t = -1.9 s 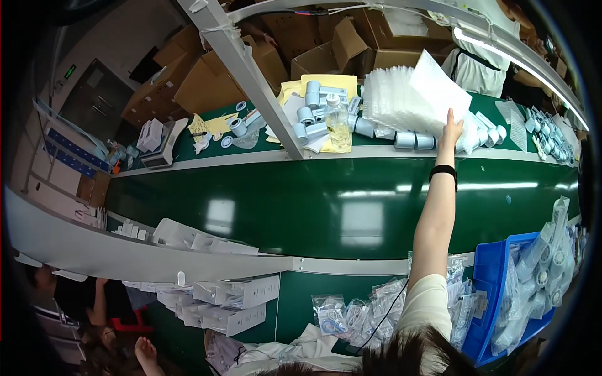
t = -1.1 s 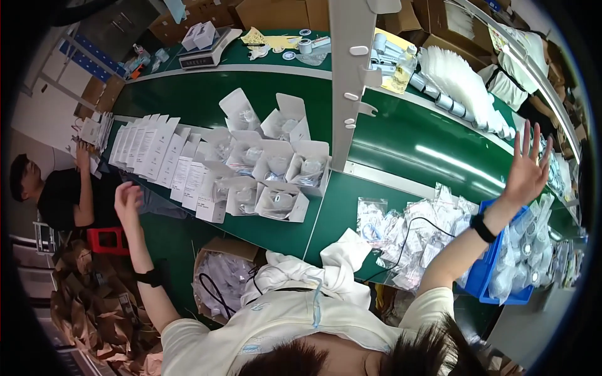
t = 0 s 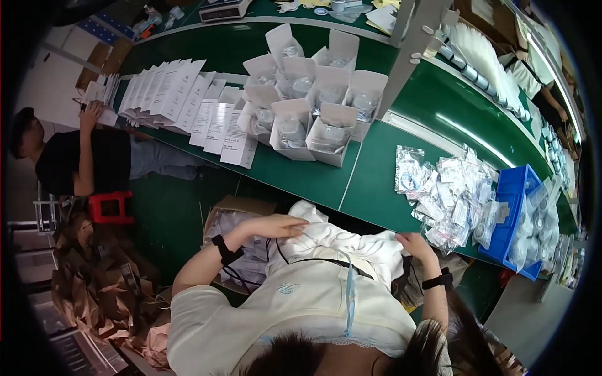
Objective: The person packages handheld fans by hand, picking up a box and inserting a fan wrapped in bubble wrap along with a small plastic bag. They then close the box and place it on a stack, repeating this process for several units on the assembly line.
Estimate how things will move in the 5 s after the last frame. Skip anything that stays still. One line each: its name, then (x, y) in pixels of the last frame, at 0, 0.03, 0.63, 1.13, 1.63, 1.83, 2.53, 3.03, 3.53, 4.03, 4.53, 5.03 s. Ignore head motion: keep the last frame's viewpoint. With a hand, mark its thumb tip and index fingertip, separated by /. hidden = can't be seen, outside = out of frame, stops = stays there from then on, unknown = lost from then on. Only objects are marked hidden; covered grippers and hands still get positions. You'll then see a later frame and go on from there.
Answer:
white product box: (240, 143) (240, 143) (239, 138) (337, 145) (425, 199) (432, 186) (400, 162) (379, 162) (381, 169) (374, 167) (392, 171) (391, 171)
bubble-wrapped handheld fan: (487, 223) (487, 223) (487, 223) (487, 223) (487, 223) (487, 223) (500, 225) (429, 158) (422, 163) (373, 171) (388, 177) (388, 178)
small plastic accessory bag: hidden hidden hidden hidden hidden hidden hidden hidden hidden hidden (453, 172) (434, 191)
left hand: (294, 227)/(298, 218) (290, 220)/(294, 210) (248, 150)/(232, 124) (289, 195)/(280, 168) (400, 228)/(425, 179) (401, 215)/(425, 185) (392, 185)/(387, 161) (384, 184)/(368, 159) (388, 189)/(370, 164) (371, 191)/(355, 164) (383, 191)/(386, 174) (373, 185)/(380, 173)
right hand: (395, 237)/(397, 240) (393, 233)/(396, 235) (321, 198)/(321, 180) (326, 202)/(360, 148) (404, 223)/(434, 183) (463, 199)/(476, 191) (507, 219)/(523, 213) (428, 164)/(457, 159) (412, 172)/(428, 160) (433, 165)/(441, 153) (453, 173)/(458, 169) (443, 187)/(456, 171)

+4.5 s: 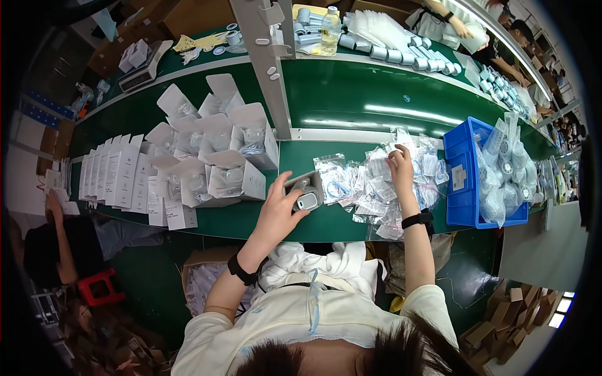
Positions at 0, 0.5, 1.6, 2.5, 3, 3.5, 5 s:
white product box: (305, 191) (305, 191) (300, 194) (300, 205) (299, 204) (300, 203) (292, 200)
bubble-wrapped handheld fan: (306, 197) (306, 198) (298, 186) (300, 202) (301, 211) hidden (294, 199)
small plastic accessory bag: (388, 162) (346, 200) (293, 193) hidden hidden hidden hidden
left hand: (305, 212)/(302, 196) (294, 209)/(297, 196) (289, 189)/(286, 190) (287, 201)/(284, 200) stops
right hand: (387, 162)/(391, 157) (355, 191)/(364, 170) (316, 208)/(307, 206) (305, 218)/(298, 213) (315, 214)/(308, 204) (308, 221)/(306, 217) unknown

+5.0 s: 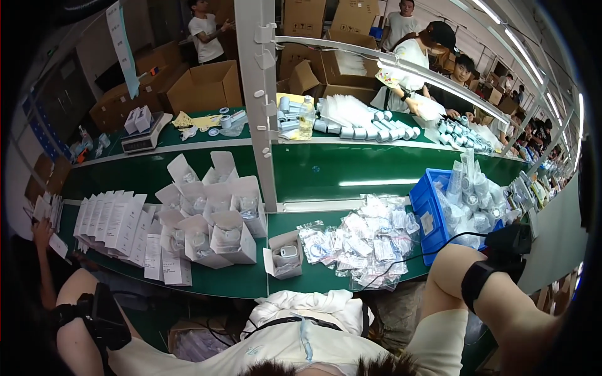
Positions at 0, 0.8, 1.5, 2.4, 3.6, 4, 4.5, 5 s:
white product box: (284, 256) (284, 256) (322, 219) (284, 158) (243, 149) stops
bubble-wrapped handheld fan: (287, 253) (287, 253) (322, 220) hidden (268, 157) (268, 157) (268, 157) hidden
white product box: (184, 173) (184, 173) (187, 182) (188, 188) (159, 161) stops
white product box: (221, 170) (221, 170) (221, 170) (221, 170) (221, 178) (208, 155) (196, 155) (196, 155)
white product box: (248, 206) (248, 206) (248, 206) (248, 206) (262, 219) (324, 153) (311, 150) (292, 147)

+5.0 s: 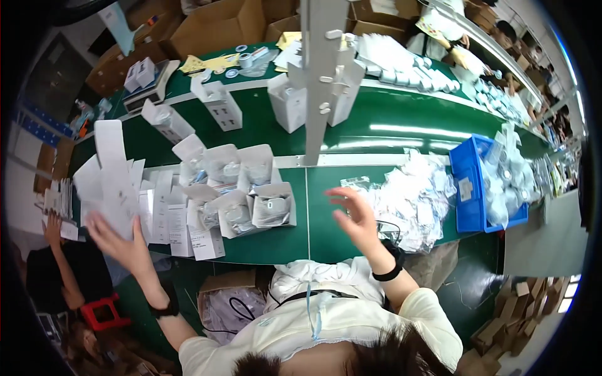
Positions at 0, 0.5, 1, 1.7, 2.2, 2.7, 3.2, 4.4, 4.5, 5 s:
white product box: (107, 183) (386, 224) (378, 188) (368, 182) (368, 184) (342, 163) (347, 160) (315, 171) (307, 174) (299, 176)
bubble-wrapped handheld fan: hidden hidden (483, 172) (474, 165) (390, 167) (342, 166) (345, 163) (314, 174) (306, 174) (304, 173)
small plastic accessory bag: hidden hidden hidden hidden hidden (443, 183) (441, 163) (322, 186) (313, 188) (309, 187)
left hand: (132, 222)/(95, 216) (363, 260)/(369, 208) (361, 228)/(361, 176) (364, 214)/(357, 182) (365, 197)/(361, 180) (346, 187)/(326, 168) (338, 168)/(334, 164) (292, 195)/(284, 178) (201, 206)/(181, 192) (151, 225)/(131, 204)
right hand: (336, 216)/(335, 188) (378, 257)/(379, 211) (481, 173)/(485, 167) (476, 165)/(489, 150) (380, 169)/(405, 150) (431, 180)/(438, 169) (446, 170)/(446, 158) (316, 202)/(322, 161) (309, 204)/(318, 161) (325, 214)/(336, 179)

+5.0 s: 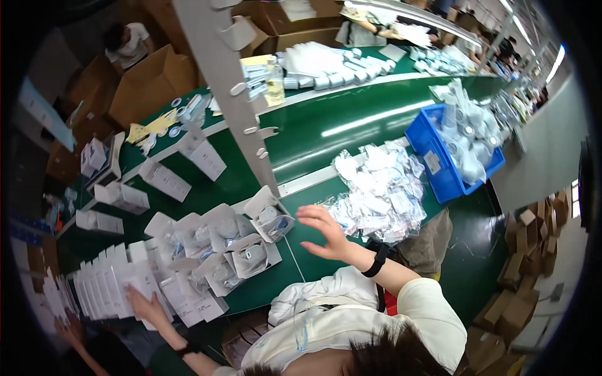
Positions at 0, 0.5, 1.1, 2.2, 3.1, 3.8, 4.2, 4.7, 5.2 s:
white product box: (141, 287) (359, 227) (347, 207) (369, 201) (330, 192) (305, 221) (312, 229) stops
bubble-wrapped handheld fan: hidden hidden (467, 169) (388, 189) (381, 199) stops
bubble-wrapped handheld fan: hidden hidden hidden hidden (420, 144) (303, 225) (310, 231) (308, 229) (306, 228)
small plastic accessory bag: hidden hidden hidden hidden hidden hidden (346, 169) (308, 233) (310, 239)
left hand: (153, 299)/(128, 286) (350, 271)/(312, 216) (349, 240)/(317, 201) (367, 238)/(341, 196) (340, 217)/(317, 204) (319, 239)/(294, 235) (311, 240)/(301, 233) (298, 237)/(295, 236) (297, 235)/(294, 233)
right hand: (302, 246)/(299, 213) (374, 256)/(342, 215) (459, 165)/(469, 152) (387, 199)/(387, 171) (427, 129)/(442, 109) (332, 173)/(325, 164) (342, 169)/(336, 160) (321, 251)/(312, 249) (321, 255)/(311, 241)

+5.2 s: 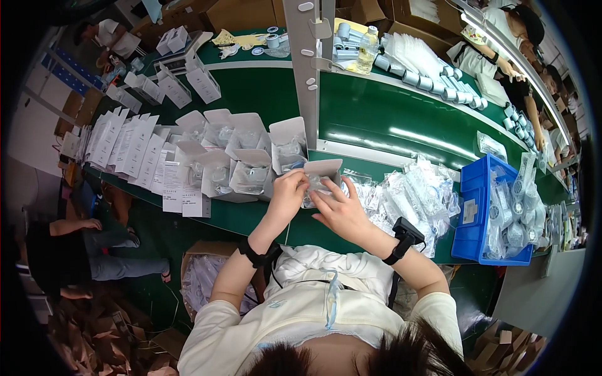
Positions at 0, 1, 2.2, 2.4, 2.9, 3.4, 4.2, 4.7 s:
white product box: (321, 183) (309, 189) (293, 179) stops
bubble-wrapped handheld fan: (399, 199) (399, 199) (401, 197) (415, 197) (419, 203) (389, 185) (348, 223) hidden
bubble-wrapped handheld fan: (320, 185) (306, 190) (290, 182) stops
white product box: hidden hidden (294, 200) (382, 205) (364, 193) (351, 201) (347, 222) (345, 204)
small plastic accessory bag: hidden hidden hidden hidden hidden hidden (397, 197) (340, 213)
left hand: (308, 184)/(306, 181) (295, 185)/(294, 182) (280, 245)/(272, 201) (358, 234)/(370, 194) (354, 229)/(358, 186) (355, 229)/(338, 196) (335, 245)/(342, 221) (330, 216)/(329, 211)
right hand: (316, 215)/(316, 197) (318, 215)/(328, 174) (396, 212)/(404, 193) (399, 212)/(409, 190) (444, 190)/(440, 177) (393, 190)/(410, 173) (393, 215)/(396, 198) (348, 226)/(348, 223)

